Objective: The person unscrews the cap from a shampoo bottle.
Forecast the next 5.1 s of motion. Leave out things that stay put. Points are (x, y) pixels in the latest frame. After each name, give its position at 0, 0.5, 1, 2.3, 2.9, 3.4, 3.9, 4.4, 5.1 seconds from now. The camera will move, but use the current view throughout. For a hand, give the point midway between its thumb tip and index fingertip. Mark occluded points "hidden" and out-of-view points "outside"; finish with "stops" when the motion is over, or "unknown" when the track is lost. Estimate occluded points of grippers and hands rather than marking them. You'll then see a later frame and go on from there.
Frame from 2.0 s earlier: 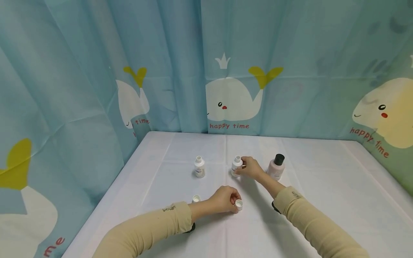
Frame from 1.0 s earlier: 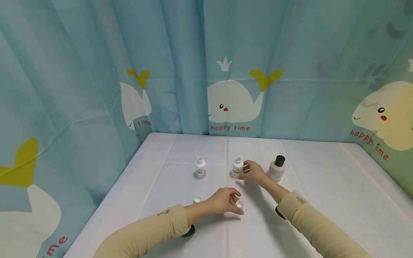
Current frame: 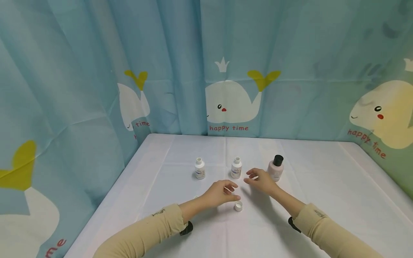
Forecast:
left hand: (239, 194) (237, 190) (235, 187) (262, 163) (279, 158) (284, 152) (284, 152) (286, 159) (286, 160)
right hand: (246, 179) (252, 182) (259, 186) (283, 182) (285, 176) (285, 164) (279, 165) (275, 168) (275, 169)

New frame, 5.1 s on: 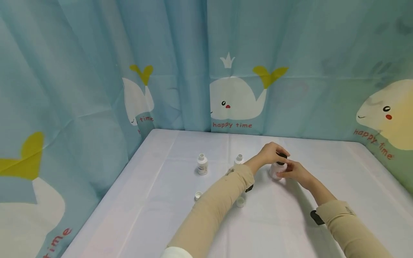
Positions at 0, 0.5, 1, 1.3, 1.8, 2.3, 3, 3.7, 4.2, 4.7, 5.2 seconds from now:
pink shampoo bottle: (278, 169) (280, 168) (283, 165) (280, 166) (275, 166) (271, 166) (264, 170) (258, 183) (258, 198) (252, 191) (253, 184)
black bottle cap: (282, 158) (284, 156) (287, 153) (284, 153) (279, 152) (275, 152) (261, 156) (249, 170) (243, 187) (241, 178) (240, 170)
left hand: (290, 159) (292, 156) (295, 153) (293, 153) (288, 153) (282, 154) (267, 158) (253, 169) (244, 187) (243, 178) (243, 171)
right hand: (278, 168) (280, 165) (282, 162) (279, 162) (275, 164) (270, 164) (262, 168) (255, 183) (253, 195) (248, 187) (247, 180)

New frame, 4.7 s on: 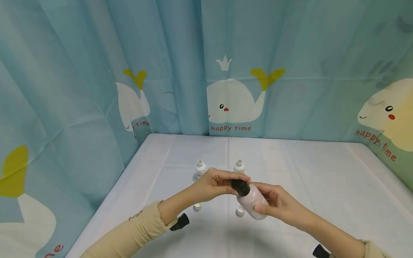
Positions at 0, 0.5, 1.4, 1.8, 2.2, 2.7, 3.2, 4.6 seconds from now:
pink shampoo bottle: (252, 201) (253, 193) (250, 189) (252, 188) (252, 190) (254, 190) (253, 186) (254, 186)
black bottle cap: (241, 187) (239, 178) (235, 177) (238, 173) (239, 174) (242, 175) (240, 170) (241, 168)
left hand: (243, 187) (243, 180) (240, 177) (238, 165) (238, 169) (243, 172) (239, 168) (243, 161)
right hand: (248, 197) (247, 189) (245, 187) (247, 185) (248, 186) (250, 186) (248, 182) (250, 179)

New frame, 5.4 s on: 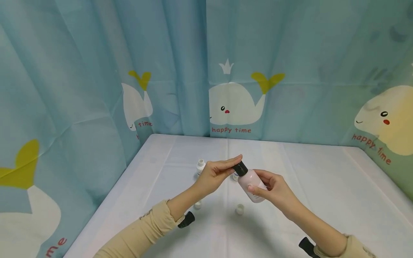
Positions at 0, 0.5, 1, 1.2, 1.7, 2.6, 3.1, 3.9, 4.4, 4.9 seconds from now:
left hand: (237, 166) (238, 169) (239, 171) (237, 171) (240, 155) (238, 165) (239, 165) (234, 171) (235, 158) (236, 168)

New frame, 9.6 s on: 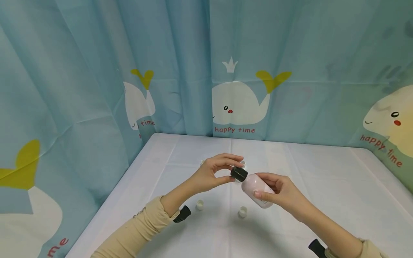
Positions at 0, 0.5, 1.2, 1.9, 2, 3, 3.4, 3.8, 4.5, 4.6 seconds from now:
left hand: (239, 173) (239, 173) (240, 167) (237, 173) (237, 172) (235, 166) (236, 168) (241, 174) (243, 181) (243, 181)

